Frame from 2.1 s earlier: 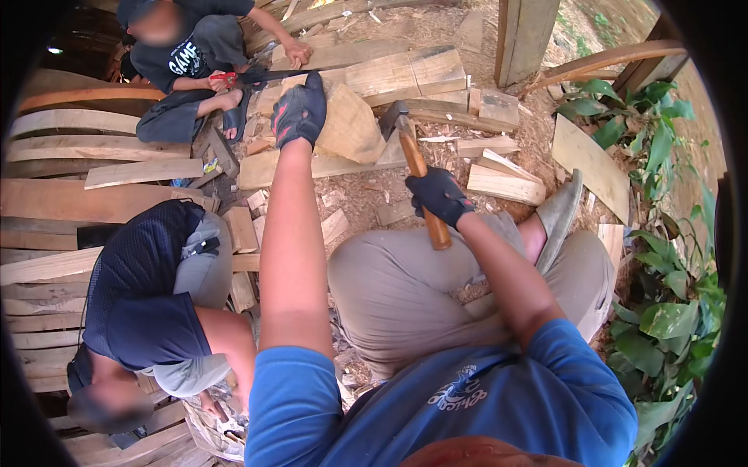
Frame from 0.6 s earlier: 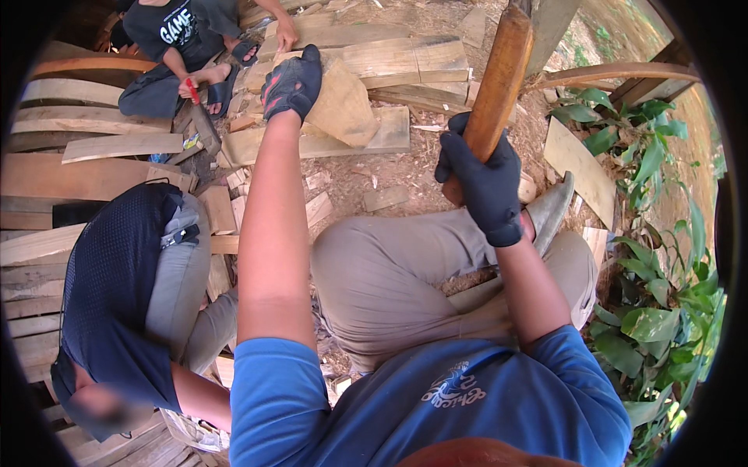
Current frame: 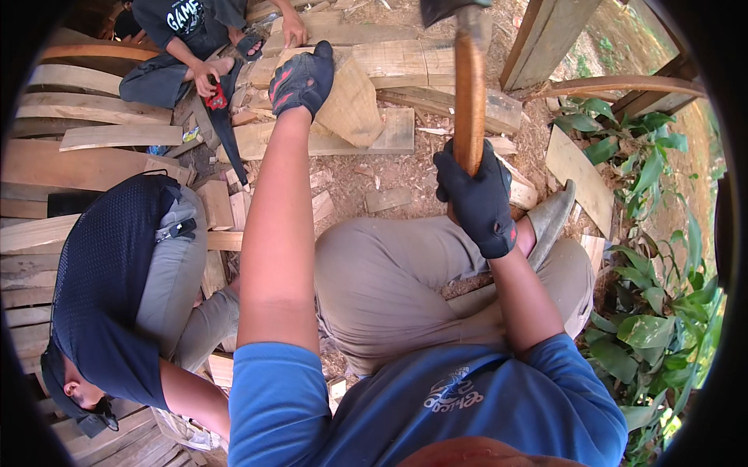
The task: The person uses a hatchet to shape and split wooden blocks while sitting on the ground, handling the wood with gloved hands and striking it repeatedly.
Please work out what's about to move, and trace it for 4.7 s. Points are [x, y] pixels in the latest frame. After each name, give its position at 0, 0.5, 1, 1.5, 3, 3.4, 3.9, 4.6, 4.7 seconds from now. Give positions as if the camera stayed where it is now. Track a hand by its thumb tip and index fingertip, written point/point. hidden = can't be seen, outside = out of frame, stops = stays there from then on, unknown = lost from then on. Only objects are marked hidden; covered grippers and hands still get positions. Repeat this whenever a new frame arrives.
hatchet with wooden handle: [470, 93] [439, 130] [418, 147] [412, 153] [431, 134] [412, 140] [433, 114] [467, 101] [457, 115]
tapered wooden block: [345, 102] [345, 100] [345, 99] [346, 99] [336, 103] [336, 102] [312, 125] [327, 110] [331, 108]
left hand: [324, 43]/[312, 64] [322, 44]/[308, 64] [322, 45]/[307, 64] [330, 41]/[312, 58] [312, 47]/[298, 67] [313, 47]/[296, 65] [262, 81]/[262, 84] [302, 54]/[284, 59] [306, 51]/[288, 56]
right hand: [437, 158]/[447, 159] [433, 178]/[442, 180] [417, 188]/[424, 194] [414, 191]/[421, 196] [422, 179]/[428, 187] [410, 182]/[418, 182] [418, 173]/[431, 175] [435, 152]/[444, 161] [425, 162]/[435, 168]

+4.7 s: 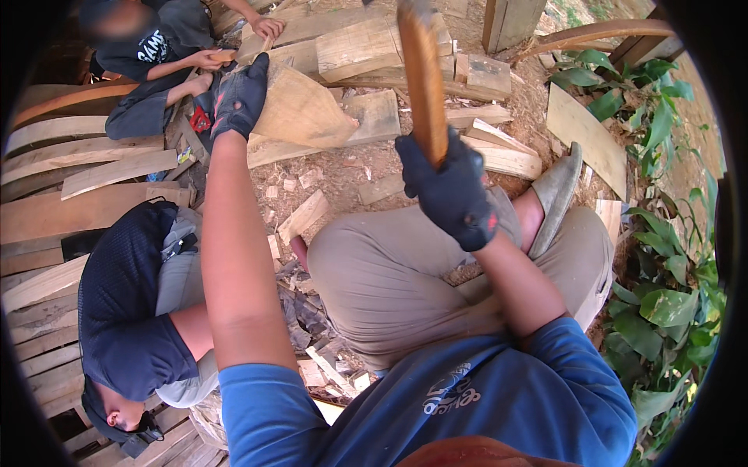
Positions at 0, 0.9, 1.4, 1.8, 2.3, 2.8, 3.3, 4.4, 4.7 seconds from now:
hatchet with wooden handle: [425, 91] [395, 147] [400, 112] [436, 152] [455, 175] [457, 169] stops
tapered wooden block: [302, 109] [294, 109] [296, 109] [292, 112] [280, 122] [277, 128] [285, 122] [282, 117] [289, 121]
left hand: [259, 60]/[247, 68] [256, 60]/[244, 68] [253, 58]/[242, 62] [250, 64]/[243, 70] [241, 78]/[242, 76] [230, 90]/[239, 79] [256, 55]/[225, 71] [244, 74]/[221, 75] [246, 87]/[224, 96]
right hand: [398, 150]/[414, 152] [401, 179]/[410, 184] [393, 166]/[406, 168] [442, 198]/[452, 203] [454, 213]/[458, 218] [456, 210]/[458, 218] [458, 209]/[458, 220] [458, 207]/[459, 215] [457, 206]/[457, 213]

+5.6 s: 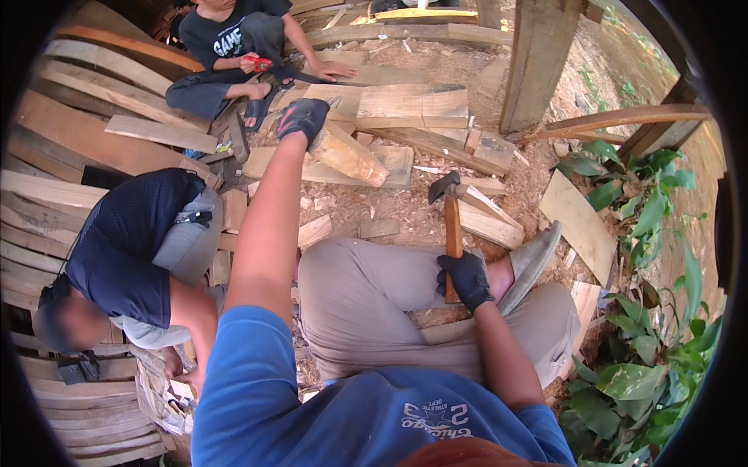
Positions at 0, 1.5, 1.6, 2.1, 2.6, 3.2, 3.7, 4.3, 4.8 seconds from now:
hatchet with wooden handle: [452, 229] [401, 195] [410, 178] [398, 197] [507, 138] [456, 138] [431, 194] [409, 200] [442, 153]
tapered wooden block: [342, 152] [353, 146] stops
left hand: [324, 104]/[313, 108] [321, 94]/[316, 98] [320, 96]/[316, 99] [325, 89]/[320, 96] [322, 92]/[315, 98] [317, 93]/[313, 98] [320, 86]/[313, 93] [319, 81]/[313, 91] [319, 88]/[311, 92]
right hand: [440, 259]/[442, 264] [395, 224]/[408, 228] [400, 213]/[414, 219] [401, 216]/[417, 217] [454, 159]/[456, 164] [416, 175]/[427, 179] [417, 214]/[422, 221] [403, 216]/[411, 222] [412, 190]/[421, 197]

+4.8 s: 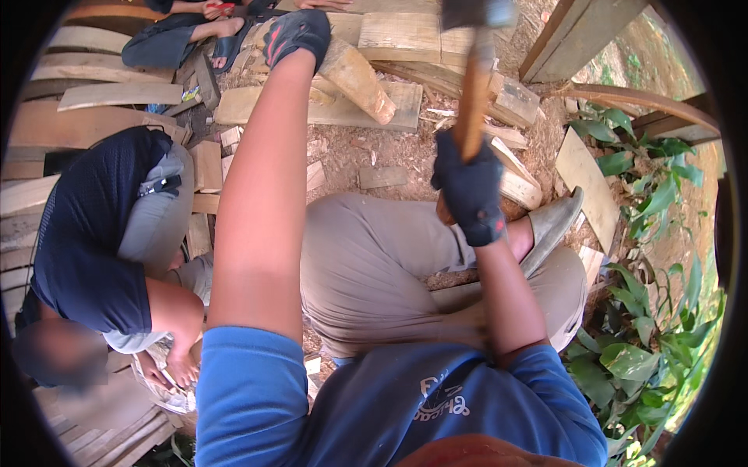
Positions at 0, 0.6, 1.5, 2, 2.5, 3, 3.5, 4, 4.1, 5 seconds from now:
hatchet with wooden handle: [473, 99] [486, 104] [409, 145] [427, 124] [451, 88] [457, 106] [438, 129] [405, 154] [408, 160] [452, 125]
tapered wooden block: [352, 79] [331, 88] [345, 79] [350, 78] [348, 79] [346, 82] [333, 82] [342, 76] [330, 81] [337, 82]
right hand: [436, 140]/[443, 148] [445, 135]/[451, 141] [404, 163]/[417, 164] [412, 158]/[427, 156] [421, 138]/[435, 142] [434, 141]/[443, 148] [431, 157]/[437, 167] [404, 173]/[415, 174] [404, 181]/[411, 186] [425, 162]/[433, 169]

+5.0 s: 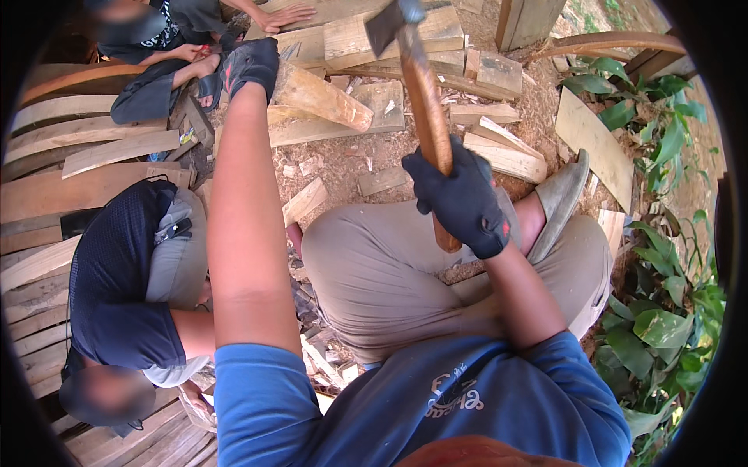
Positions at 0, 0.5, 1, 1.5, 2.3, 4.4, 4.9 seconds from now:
hatchet with wooden handle: [429, 117] [434, 147] [533, 102] [426, 126] [500, 88] [411, 108] [410, 154]
left hand: [266, 43]/[252, 51] [266, 45]/[252, 53] [271, 43]/[258, 51] [268, 40]/[258, 50] [275, 27]/[269, 41] [266, 41]/[257, 51] [259, 33]/[254, 43]
right hand: [408, 161]/[421, 165] [418, 171]/[425, 179] [470, 112]/[469, 124] [401, 154]/[417, 157] [457, 107]/[459, 131] [383, 142]/[401, 151] [393, 160]/[405, 168]

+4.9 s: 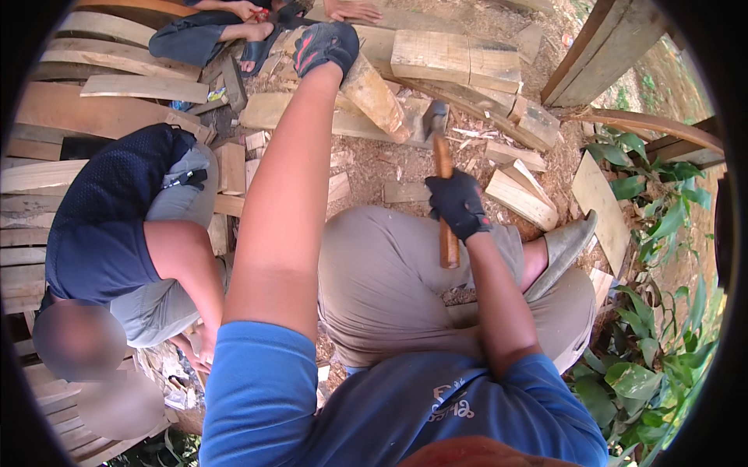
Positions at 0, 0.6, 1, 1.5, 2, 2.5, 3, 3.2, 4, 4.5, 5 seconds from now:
hatchet with wooden handle: [444, 175] [429, 163] [504, 205] [479, 256] [477, 255] [479, 256] [480, 254] [479, 254] [476, 252] [478, 250] [482, 253]
tapered wooden block: [370, 95] [364, 94] [360, 93] [338, 92] [332, 96] [329, 101] [362, 103] [361, 94] [365, 89] [367, 85] [365, 92]
left hand: [338, 17]/[326, 25] [337, 25]/[327, 27] [333, 24]/[322, 29] [313, 28]/[300, 38] [305, 30]/[296, 39] [306, 33]/[300, 41] [353, 36]/[349, 39] [362, 17]/[359, 35] [371, 25]/[352, 21] [375, 13]/[347, 31] [366, 23]/[342, 27]
right hand: [428, 177]/[435, 187] [419, 162]/[422, 172] [491, 217]/[493, 227] [466, 257]/[464, 266] [464, 253]/[462, 262] stops

